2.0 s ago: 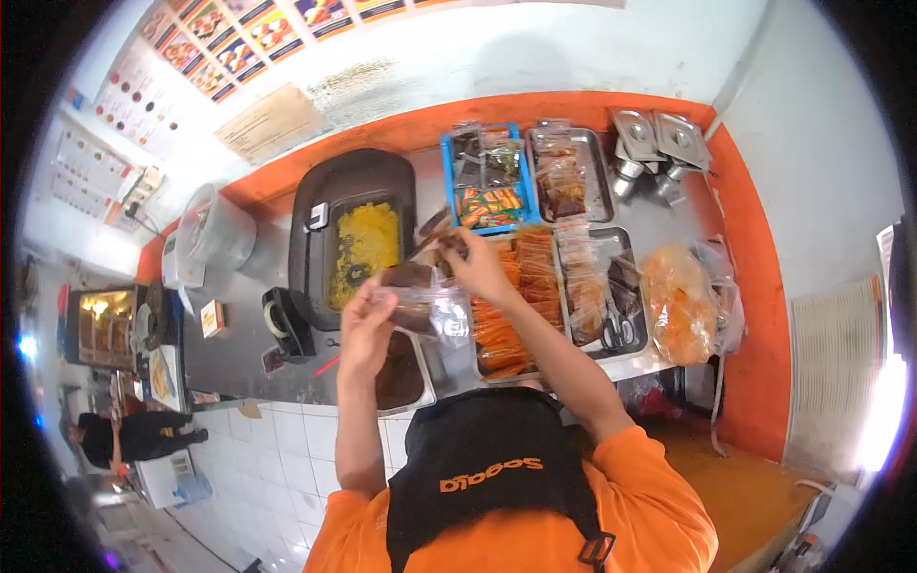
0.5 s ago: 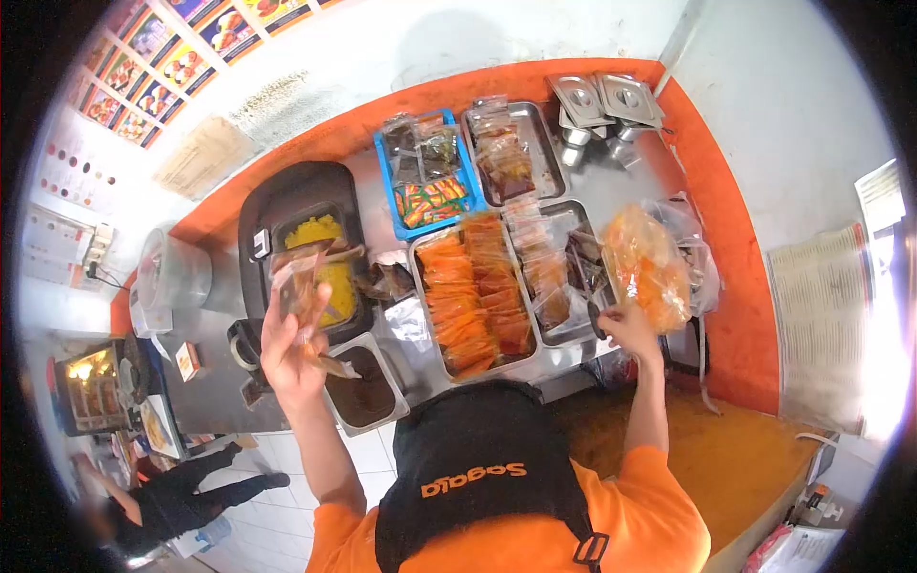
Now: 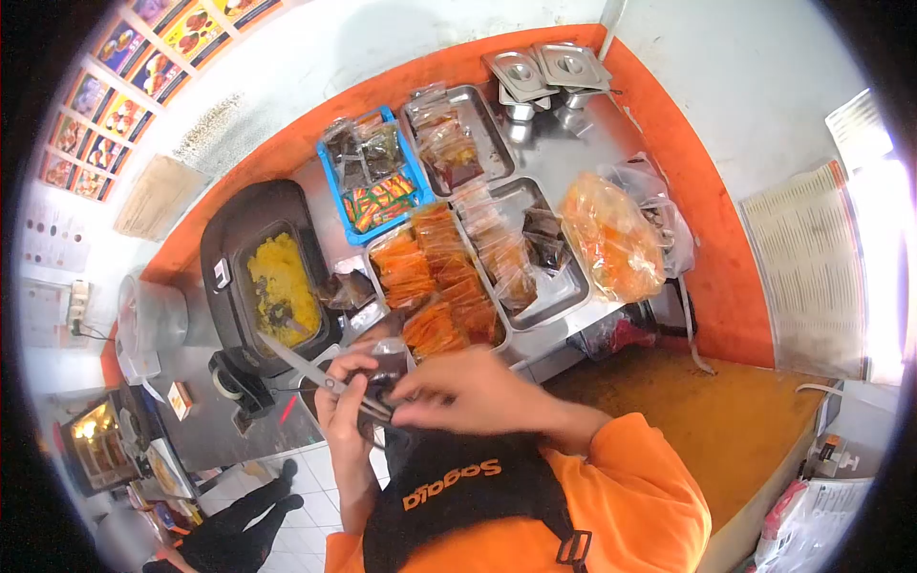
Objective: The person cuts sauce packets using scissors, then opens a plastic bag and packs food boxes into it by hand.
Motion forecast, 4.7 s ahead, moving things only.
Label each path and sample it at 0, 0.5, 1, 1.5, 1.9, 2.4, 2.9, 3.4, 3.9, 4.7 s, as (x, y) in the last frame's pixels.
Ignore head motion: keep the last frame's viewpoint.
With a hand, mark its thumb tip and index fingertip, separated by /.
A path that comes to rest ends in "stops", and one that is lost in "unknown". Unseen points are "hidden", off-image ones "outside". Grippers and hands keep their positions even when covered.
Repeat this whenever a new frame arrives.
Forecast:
black-handled scissors: (338, 387) (326, 415) (317, 413) (315, 417) (322, 415) (331, 420) (324, 425) (323, 421) (348, 386) (547, 278)
bunch of clear packets of brown sauce: (377, 368) (361, 373) (352, 376) (354, 381) (363, 381) (369, 382) (367, 389) (371, 387) (402, 344) (326, 303)
small dark sauce packets: (545, 238) (540, 232) (536, 232) (542, 236) (540, 234) (533, 210) (524, 203) (522, 197) (515, 201) (515, 201)
left hand: (357, 384)/(373, 361) (346, 406)/(349, 389) (334, 407)/(336, 387) (334, 409)/(335, 390) (345, 408)/(346, 390) (351, 412)/(352, 391) (348, 418)/(348, 398) (354, 415)/(354, 396) (380, 374)/(377, 336) (319, 321)/(304, 289)
right hand: (422, 394)/(421, 373) (541, 254)/(555, 246) (543, 238)/(551, 218) (543, 237)/(553, 225) (548, 255)/(555, 247) (541, 206)/(531, 187) (524, 197)/(522, 157) (552, 197)/(549, 199) (459, 299)/(462, 285) (535, 311)/(543, 297)

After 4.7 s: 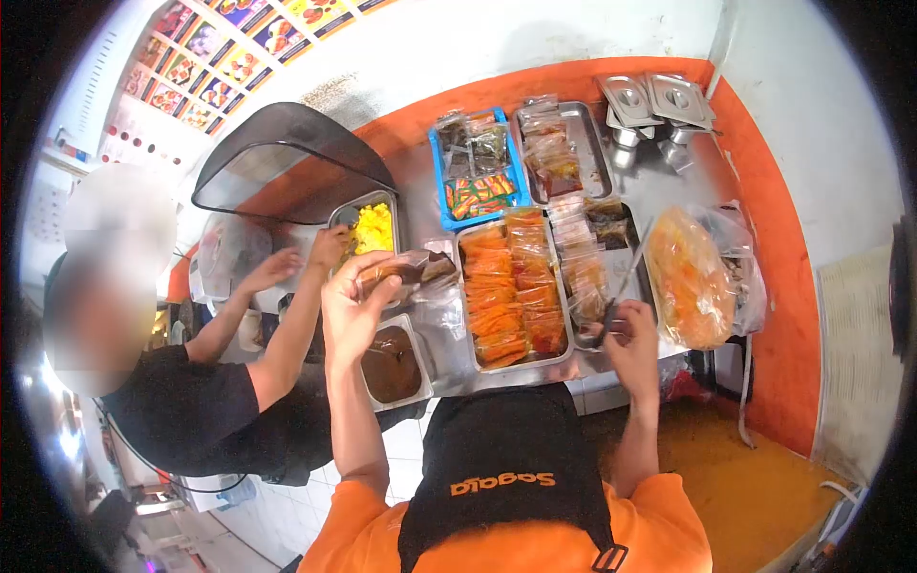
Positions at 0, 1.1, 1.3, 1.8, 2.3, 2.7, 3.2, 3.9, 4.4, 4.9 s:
black-handled scissors: (618, 301) (449, 365) (451, 348) (452, 364) stops
bunch of clear packets of brown sauce: (407, 272) (435, 293) (435, 293) (435, 293) hidden hidden hidden hidden hidden hidden
left hand: (396, 282)/(390, 251) (376, 407)/(355, 388) (380, 406)/(364, 378) (384, 425)/(377, 396) (439, 485)/(450, 472) (459, 535)/(465, 534) outside/(474, 568) (455, 558)/(461, 540) outside outside
right hand: (598, 329)/(609, 318) (449, 395)/(465, 383) (452, 376)/(461, 366) (407, 494)/(428, 483) (436, 562)/(444, 555) outside outside outside outside outside

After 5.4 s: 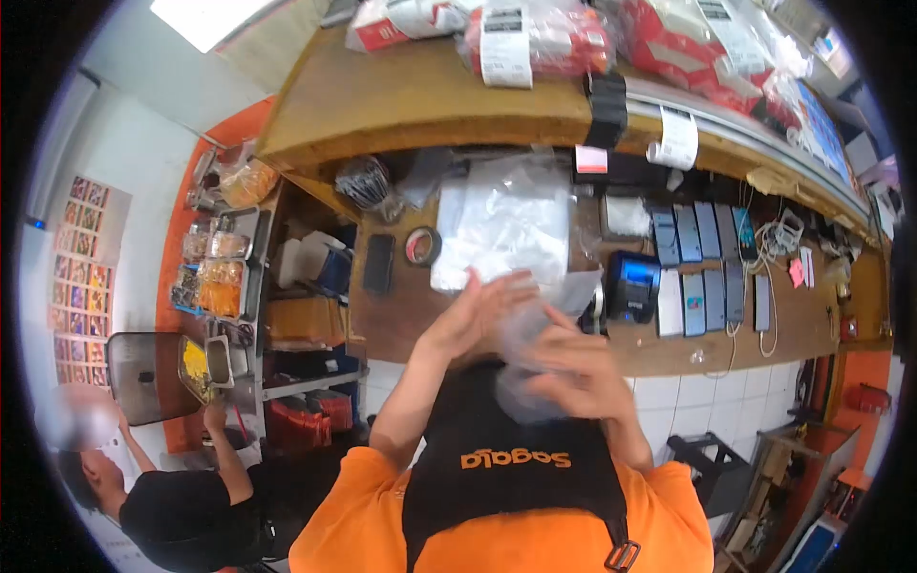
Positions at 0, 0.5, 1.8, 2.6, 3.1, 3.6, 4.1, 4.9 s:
clear plastic bag: (542, 344) (459, 374) (478, 347) (467, 336) (457, 331) (457, 360) (416, 321) (443, 419)
left hand: (494, 275)/(513, 262) (393, 381)/(429, 329) (464, 383)/(447, 356) (440, 365)/(425, 348) (409, 367)/(390, 353) (390, 397)/(390, 386) (392, 389)/(378, 386) (357, 438)/(364, 449)
right hand: (539, 394)/(527, 361) (507, 349)/(497, 343) (467, 355)/(469, 355) (491, 328)/(499, 321) (493, 319)/(509, 304) (506, 334)/(497, 322) (477, 347)/(451, 332) (479, 389)/(476, 380)

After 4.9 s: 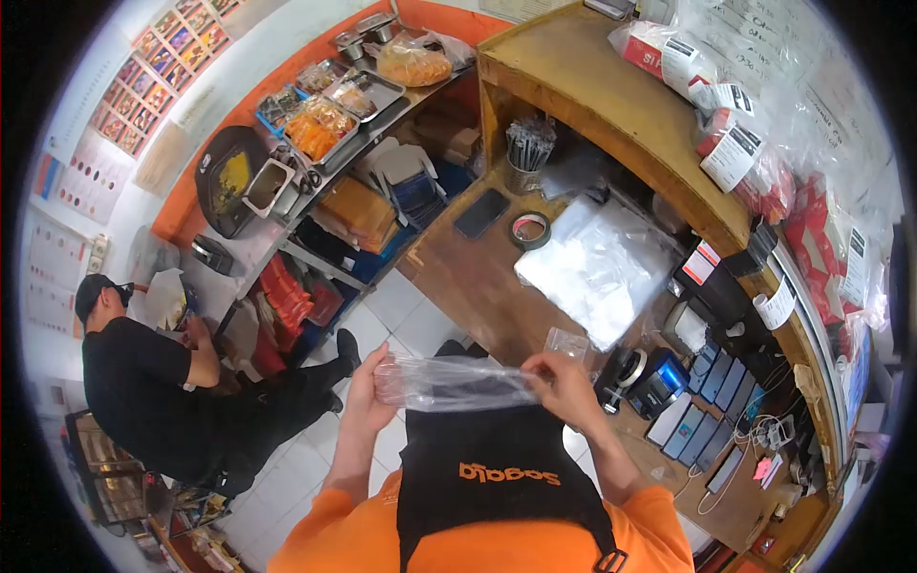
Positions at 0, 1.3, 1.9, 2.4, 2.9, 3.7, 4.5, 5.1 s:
clear plastic bag: (458, 382) (438, 314) (500, 387) (516, 324) (491, 313) (522, 308) (518, 328) (517, 325)
black plastic spoon: hidden hidden hidden hidden hidden hidden (661, 231) (516, 314)
left hand: (384, 348)/(383, 363) (366, 357)/(374, 348) (407, 379)/(421, 379) (468, 284)/(486, 284) (473, 275)/(470, 264) (509, 300)/(519, 279) (462, 307)/(457, 286) (468, 303)/(475, 281)
right hand: (527, 379)/(528, 370) (510, 356)/(500, 347) (579, 362)/(562, 366) (587, 322)/(593, 312) (512, 326)/(516, 317) (606, 230)/(605, 229) (662, 226)/(664, 227) (537, 336)/(542, 316)

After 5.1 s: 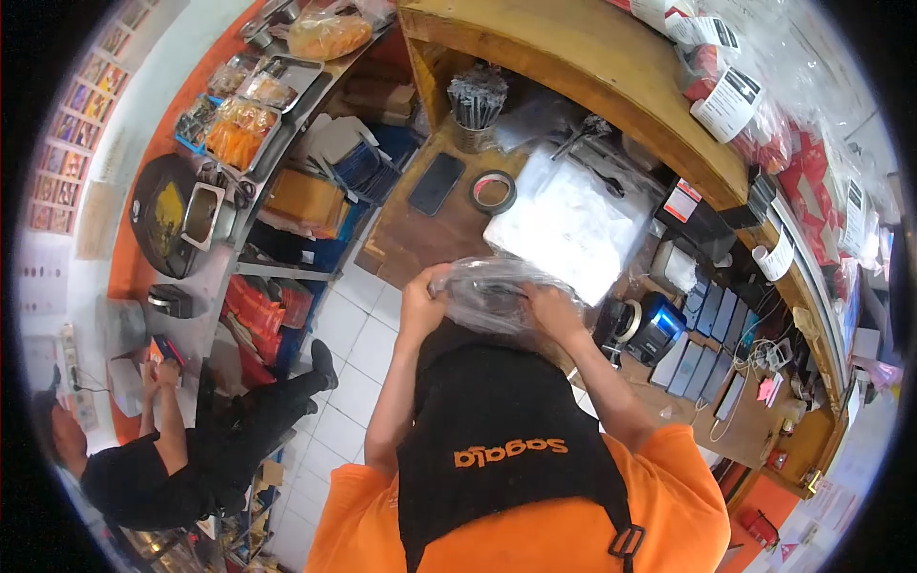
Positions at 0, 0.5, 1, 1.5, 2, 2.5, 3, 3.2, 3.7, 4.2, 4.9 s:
left hand: (443, 292)/(445, 266) (468, 302)/(472, 292) (394, 332)/(391, 322) (377, 350)/(372, 339) (384, 353)/(379, 343) (369, 350)/(363, 339) (370, 393)/(365, 384) (372, 371)/(367, 359) (451, 313)/(430, 286) (429, 302)/(426, 276) (463, 307)/(464, 303)
right hand: (524, 310)/(525, 288) (532, 284)/(529, 272) (596, 181)/(601, 175) (604, 131)/(605, 125) (612, 204)/(616, 192) (643, 150)/(651, 146) (655, 146)/(662, 144) (665, 153)/(670, 153) (498, 315)/(487, 307) (500, 298)/(496, 288) (534, 309)/(520, 301)

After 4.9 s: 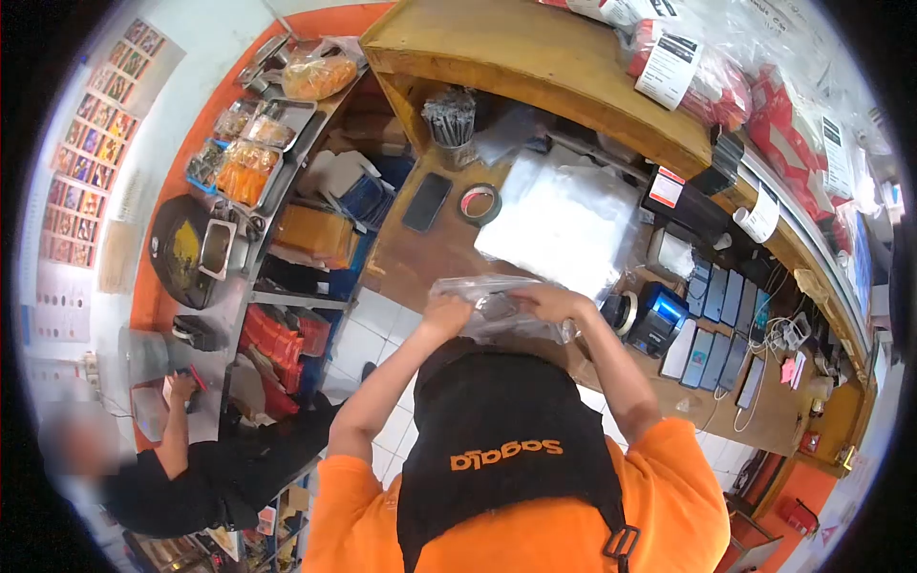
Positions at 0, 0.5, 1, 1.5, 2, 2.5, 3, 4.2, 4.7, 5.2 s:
clear plastic bag: (496, 308) (492, 298) (488, 299) (481, 287) (463, 282) (463, 282) (463, 282) (514, 296) (530, 303) (526, 307)
orange and white food box: hidden (152, 382) (152, 382) (152, 382) (398, 273) (381, 268) (488, 293) (510, 292) (530, 295) (522, 302)
left hand: (459, 314)/(461, 311) (469, 304)/(470, 301) (457, 310)/(458, 309) (491, 329)/(497, 316) (373, 296)/(370, 291) (353, 266)/(360, 258) (474, 305)/(486, 296) (502, 312)/(491, 256) (522, 315)/(510, 259) (486, 284)/(475, 262)
right hand: (525, 308)/(511, 302) (518, 292)/(518, 290) (520, 307)/(517, 307) (502, 263)/(504, 265) (402, 277)/(424, 263) (374, 257)/(385, 246) (490, 276)/(517, 278) (543, 324)/(548, 317) (535, 352)/(541, 341) (507, 320)/(512, 285)

